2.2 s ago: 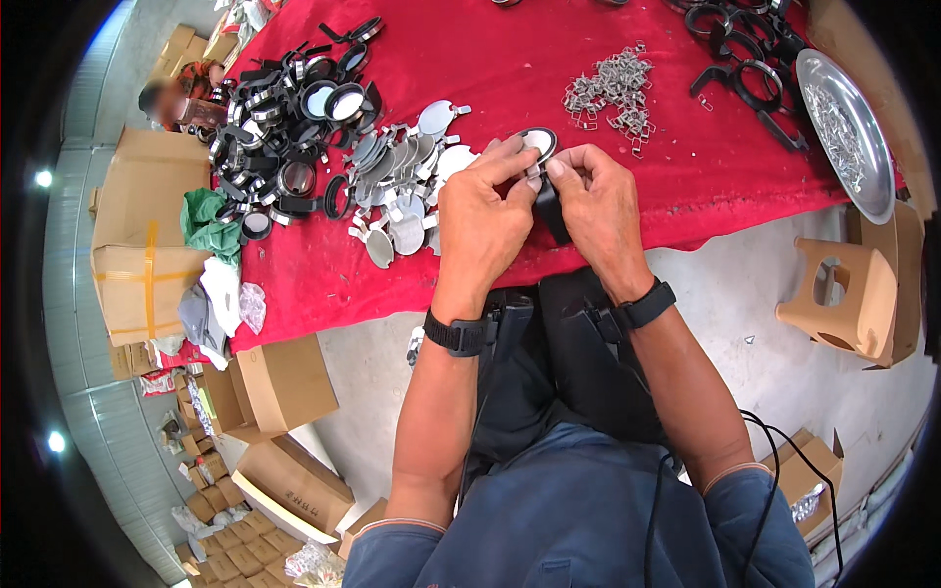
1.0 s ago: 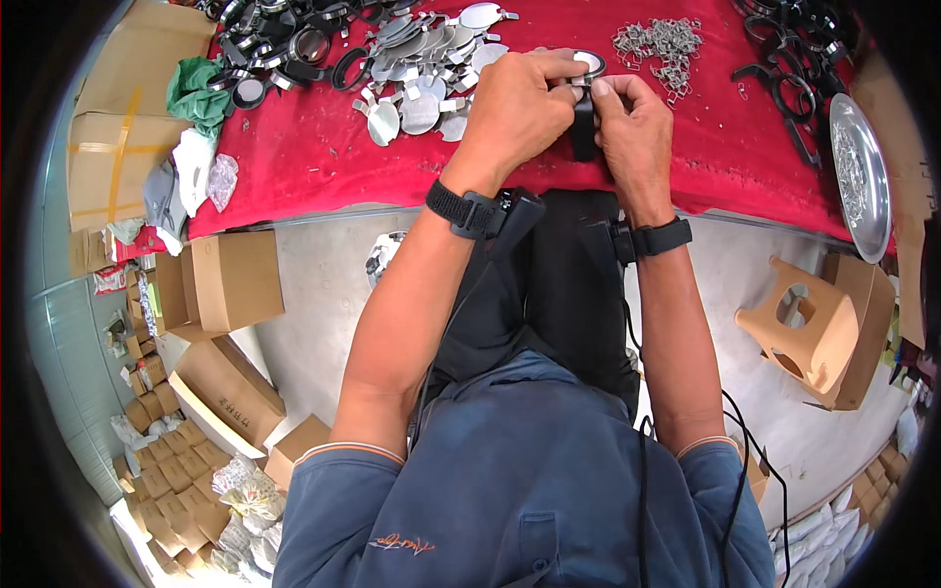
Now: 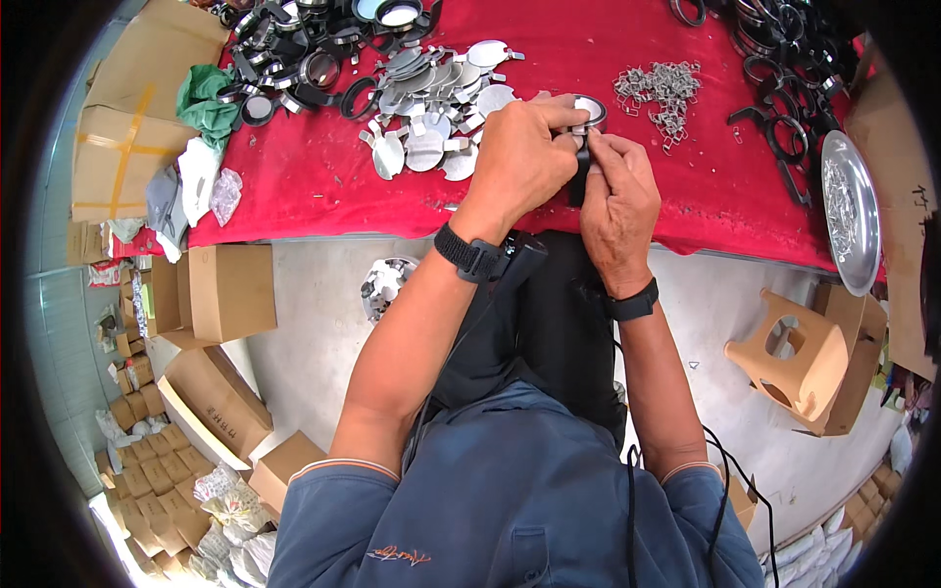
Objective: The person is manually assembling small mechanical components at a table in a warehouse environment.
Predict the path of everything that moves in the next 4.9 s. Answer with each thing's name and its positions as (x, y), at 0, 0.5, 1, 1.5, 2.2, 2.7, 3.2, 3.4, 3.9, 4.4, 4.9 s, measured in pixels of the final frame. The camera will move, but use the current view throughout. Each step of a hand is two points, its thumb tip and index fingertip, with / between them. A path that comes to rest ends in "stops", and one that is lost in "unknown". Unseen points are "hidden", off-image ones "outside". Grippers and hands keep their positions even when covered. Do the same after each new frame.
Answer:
black handled ring with metal lid fitted: (587, 119) (579, 115) (587, 118) (597, 123) (586, 118) (591, 126) (330, 11) outside hidden hidden hidden
black handled ring with steel band: hidden outside outside outside outside outside outside outside outside (590, 47) (573, 154)
dark gray handle-shaped tool: (791, 184) (791, 184) (786, 178) (626, 112) (607, 125) (726, 154) (734, 157) (721, 144) (718, 154) (740, 160) (731, 180)
left hand: (569, 134)/(581, 109) (565, 127)/(574, 104) (590, 169)/(591, 113) (615, 170)/(603, 110) (602, 153)/(599, 111) (573, 183)/(579, 101) (353, 37)/outside outside outside (582, 58)/(565, 49) (552, 176)/(552, 137)
right hand: (597, 162)/(589, 134) (706, 138)/(719, 108) (787, 187)/(788, 170) (632, 121)/(638, 115) (606, 135)/(618, 124) (723, 152)/(724, 148) (730, 157)/(732, 156) (716, 143)/(716, 144) (707, 154)/(728, 136) (725, 145)/(745, 138) (603, 203)/(610, 187)

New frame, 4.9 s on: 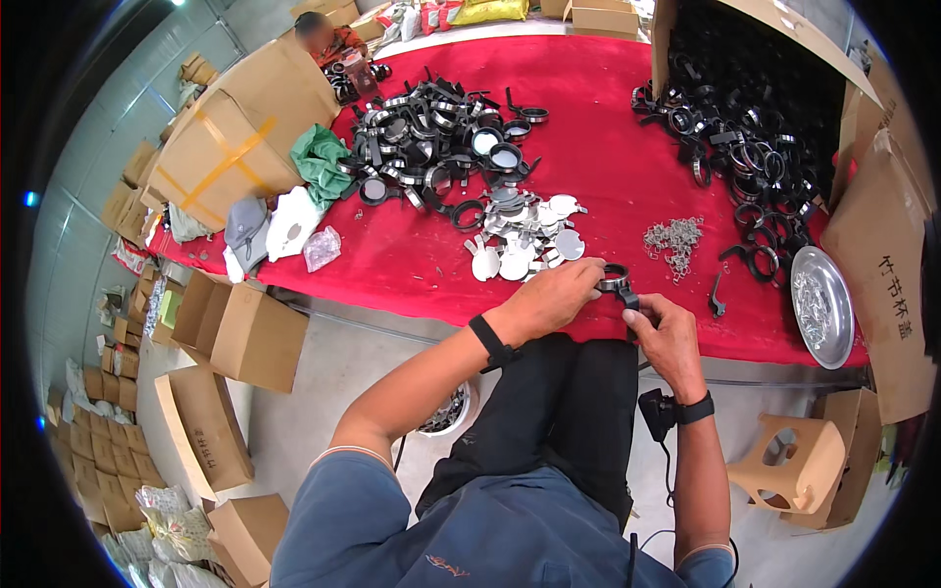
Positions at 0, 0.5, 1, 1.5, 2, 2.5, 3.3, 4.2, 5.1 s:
black handled ring with steel band: (613, 279) (640, 254) (643, 254) (637, 255) (638, 255) (634, 255) (645, 262) (620, 257) (623, 254)
round metal lid with tab: hidden hidden (561, 187) (630, 240) (634, 245) (638, 250) (645, 256) (619, 248) (620, 247)
left hand: (597, 296)/(600, 269) (513, 205)/(510, 204) (546, 175)/(551, 185) (613, 234)/(619, 236) (621, 255)/(617, 231) (636, 267)/(629, 239) (635, 268)/(635, 249) (610, 290)/(614, 244) (610, 290)/(613, 245)
right hand: (628, 315)/(634, 306) (638, 292)/(646, 288) (637, 272)/(647, 256) (644, 271)/(651, 251) (677, 251)/(680, 243) (653, 263)/(655, 253) (666, 250)/(669, 265) (674, 277)/(674, 276) (770, 290)/(767, 289)

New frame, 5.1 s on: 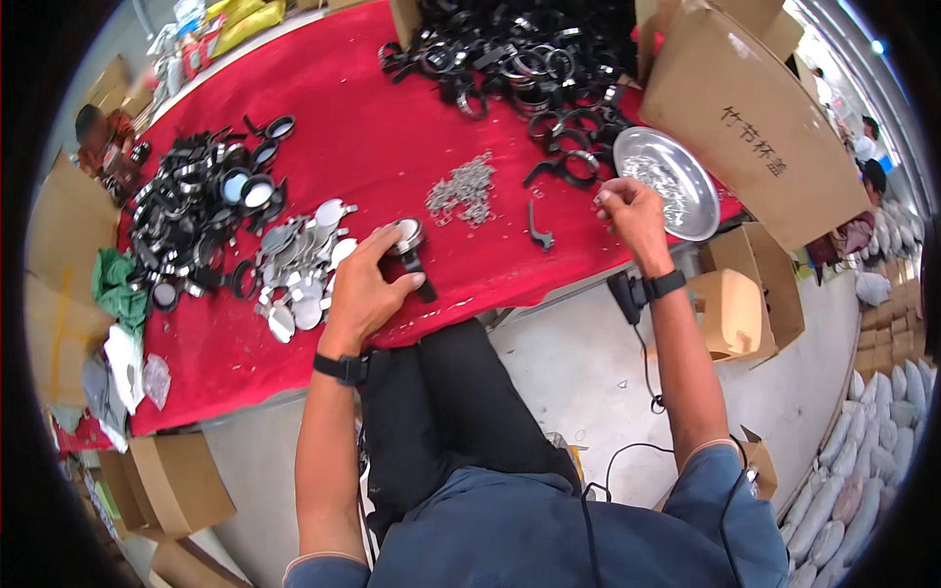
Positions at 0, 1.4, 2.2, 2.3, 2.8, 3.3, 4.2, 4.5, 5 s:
left hand: (416, 280)/(398, 230) (422, 278)/(404, 230) (425, 264)/(407, 220) (421, 260)/(406, 221) (416, 243)/(409, 234) (417, 244)/(408, 238) (405, 240)/(399, 238) stops
right hand: (600, 192)/(596, 193) (453, 220)/(448, 213) (453, 236)/(437, 226) (446, 237)/(430, 225) (434, 236)/(419, 222) (433, 238)/(421, 222) (507, 261)/(503, 243) (668, 204)/(669, 193) (655, 211)/(655, 207)

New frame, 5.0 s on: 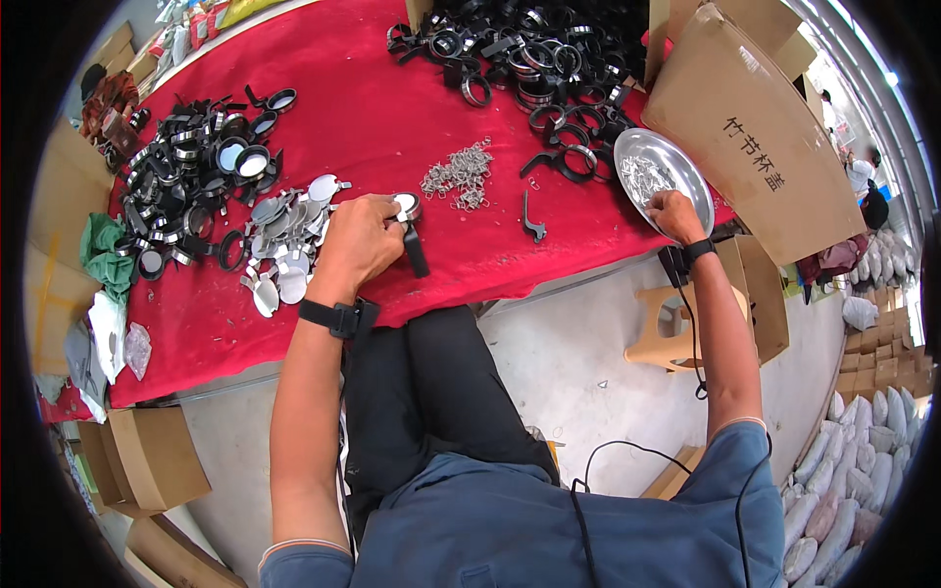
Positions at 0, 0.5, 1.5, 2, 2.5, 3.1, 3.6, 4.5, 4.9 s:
left hand: (394, 224)/(398, 210) (394, 224)/(398, 210) (399, 229)/(399, 212) (396, 227)/(397, 211) (397, 225)/(397, 214) (401, 228)/(401, 209) (401, 224)/(399, 205) (402, 225)/(401, 206) (420, 242)/(403, 210)
right hand: (647, 213)/(647, 208) (657, 206)/(658, 203) (437, 218)/(433, 222) (426, 215)/(423, 223) (421, 218)/(417, 225) (428, 232)/(424, 215) (426, 225)/(421, 219) (421, 236)/(420, 219) (523, 203)/(544, 192)

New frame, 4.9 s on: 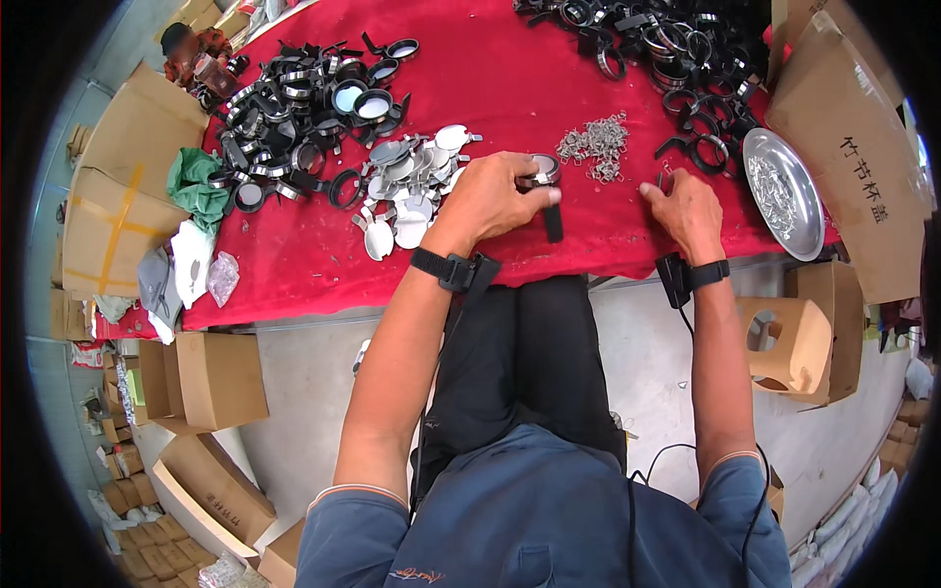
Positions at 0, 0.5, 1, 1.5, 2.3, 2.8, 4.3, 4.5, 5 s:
black handled ring with steel band: (544, 175) (541, 173) (548, 175) (541, 176) (331, 84) hidden hidden hidden hidden
black handled ring with steel band: (610, 63) (610, 63) (610, 63) (610, 63) (610, 63) (610, 63) (405, 120) (396, 179) (538, 185)
round metal lid with tab: (543, 165) (541, 164) (543, 164) (539, 165) (331, 75) hidden hidden hidden hidden
dark gray handle-shaped tool: (665, 184) (575, 173) (560, 173) (579, 191) (645, 193) (647, 191) (669, 180) (663, 177) (665, 186)
left hand: (551, 203)/(534, 169) (556, 226)/(533, 159) (547, 194)/(542, 170) (554, 222)/(530, 163) (361, 125)/(342, 73) (551, 75)/(556, 45) (387, 128)/(403, 115) (389, 180)/(392, 162) (486, 194)/(468, 162)
right hand: (653, 182)/(674, 175) (576, 184)/(577, 170) (554, 184)/(568, 178) (586, 198)/(585, 187) (648, 186)/(643, 186) (649, 185)/(647, 181) (660, 161)/(667, 158) (666, 160)/(679, 147) (559, 227)/(578, 206)

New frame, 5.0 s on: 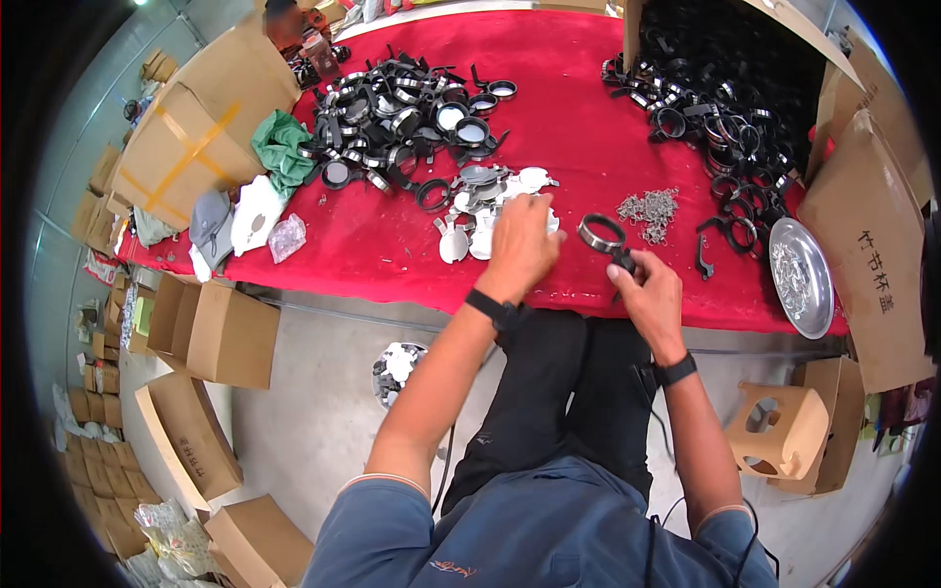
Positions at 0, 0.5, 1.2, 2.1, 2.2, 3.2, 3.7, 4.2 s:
round metal lid with tab: hidden (558, 193) (611, 213) (606, 216) (605, 217) (608, 218) (609, 220) (599, 223)
left hand: (557, 231)/(548, 201) (558, 199)/(547, 197) (595, 206)/(594, 206) (607, 231)/(595, 211) (604, 232)/(594, 212) (606, 233)/(597, 216) (601, 234)/(595, 217) (587, 232)/(585, 218)
right hand: (611, 272)/(629, 259) (624, 250)/(642, 231) (631, 231)/(635, 216) (621, 226)/(625, 218) (621, 227)/(624, 218) (623, 229)/(624, 223) (620, 236)/(622, 235) (607, 222)/(615, 234)

